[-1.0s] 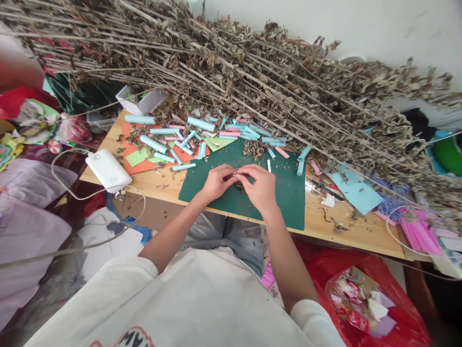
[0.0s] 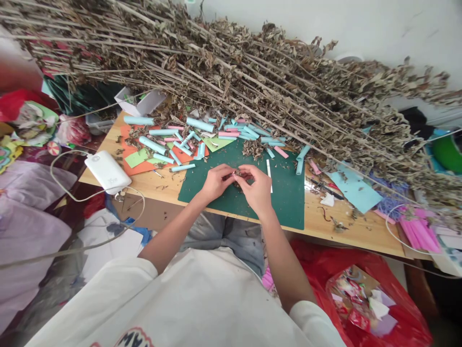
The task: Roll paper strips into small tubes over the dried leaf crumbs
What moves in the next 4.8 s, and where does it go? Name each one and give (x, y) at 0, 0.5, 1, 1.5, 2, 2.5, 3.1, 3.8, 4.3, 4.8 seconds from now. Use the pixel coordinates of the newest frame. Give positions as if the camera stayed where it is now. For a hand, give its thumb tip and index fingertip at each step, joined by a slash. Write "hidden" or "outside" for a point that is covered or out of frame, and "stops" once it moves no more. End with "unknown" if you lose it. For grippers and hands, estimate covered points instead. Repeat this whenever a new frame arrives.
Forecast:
right hand: (236, 176)/(238, 167) (241, 172)/(238, 169) (235, 176)/(240, 168) (237, 170)/(237, 171) (239, 177)/(235, 173) (249, 189)/(249, 183) (253, 176)/(250, 174) (248, 172)/(245, 172) (238, 176)/(235, 174) (238, 174)/(234, 174)

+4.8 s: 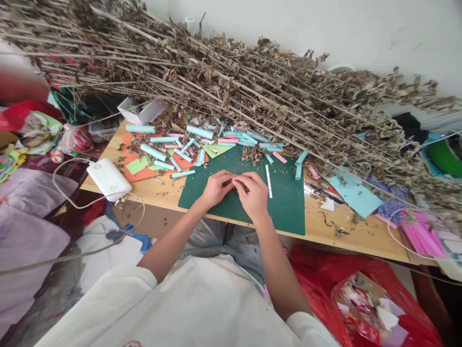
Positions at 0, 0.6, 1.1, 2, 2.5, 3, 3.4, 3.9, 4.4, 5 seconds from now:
right hand: (237, 181)/(233, 181) (257, 184)/(254, 182) (253, 191)/(252, 185) (245, 180)/(245, 179) (245, 181)/(245, 180) (246, 181)/(246, 180) (247, 179)/(247, 179) (240, 181)/(234, 179) stops

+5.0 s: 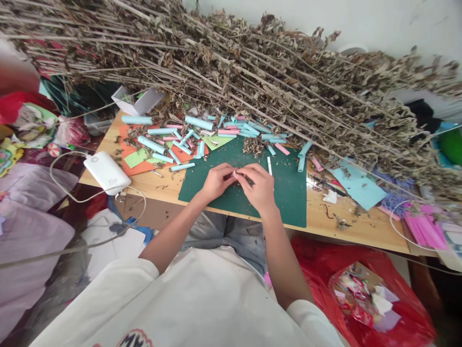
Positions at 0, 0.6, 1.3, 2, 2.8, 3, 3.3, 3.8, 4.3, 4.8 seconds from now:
thin white stick: (270, 168) (270, 168) (270, 168) (270, 172) (268, 172) (259, 174) (252, 172) (237, 166) stops
right hand: (238, 174)/(234, 174) (240, 174)/(236, 174) (240, 176)/(237, 169) (266, 173)/(271, 169) (274, 173)/(269, 170) (266, 173)/(260, 172) (256, 170)/(250, 171) (235, 163)/(233, 168) stops

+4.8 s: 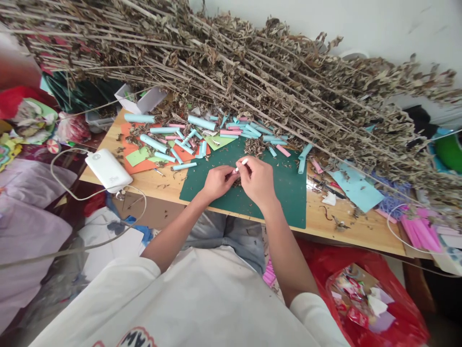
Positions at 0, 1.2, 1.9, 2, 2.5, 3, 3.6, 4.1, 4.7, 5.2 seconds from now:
pink paper tube: (234, 173) (234, 171) (234, 169) (234, 170) (233, 171) (235, 170) (220, 158) (220, 159) (225, 162) (226, 162)
thin white stick: (241, 165) (246, 166) (250, 160) (250, 161) (250, 163) (278, 178) stops
left hand: (239, 173)/(233, 180) (237, 173)/(232, 179) (237, 172)/(232, 178) (237, 173)/(231, 179) (236, 172)/(232, 179) (239, 173)/(238, 173) (226, 158)/(220, 147) (223, 156)/(217, 148) (231, 162)/(225, 151) (232, 162)/(225, 150)
right hand: (240, 163)/(238, 169) (238, 164)/(236, 171) (239, 160)/(236, 167) (239, 161)/(236, 167) (237, 163)/(235, 171) (272, 184)/(268, 178) (256, 188)/(254, 181) (245, 184)/(245, 179) (232, 172)/(230, 169) (234, 173)/(232, 169)

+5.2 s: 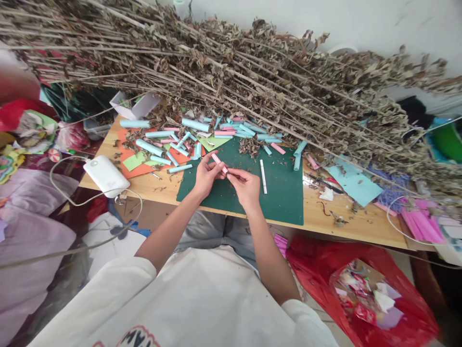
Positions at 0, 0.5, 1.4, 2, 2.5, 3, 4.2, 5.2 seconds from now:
pink paper tube: (219, 163) (222, 165) (228, 169) stops
left hand: (225, 163)/(219, 152) (226, 164)/(221, 154) (230, 174)/(233, 165) (233, 178)/(234, 175) (232, 177)/(232, 176) (232, 177)/(231, 176) (231, 177)/(231, 176) (233, 177)/(230, 171)
right hand: (227, 174)/(226, 170) (227, 172)/(227, 172) (248, 179)/(243, 179) (235, 175)/(231, 175) (234, 175)/(233, 175) (232, 172)/(232, 169) (235, 181)/(229, 175) (263, 190)/(260, 185)

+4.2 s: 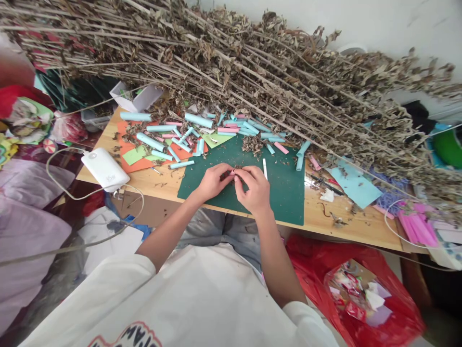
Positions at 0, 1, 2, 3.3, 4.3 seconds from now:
right hand: (238, 178)/(232, 172) (265, 189)/(262, 184) (253, 169)/(247, 169) (237, 173)/(232, 174) (238, 171)/(236, 172)

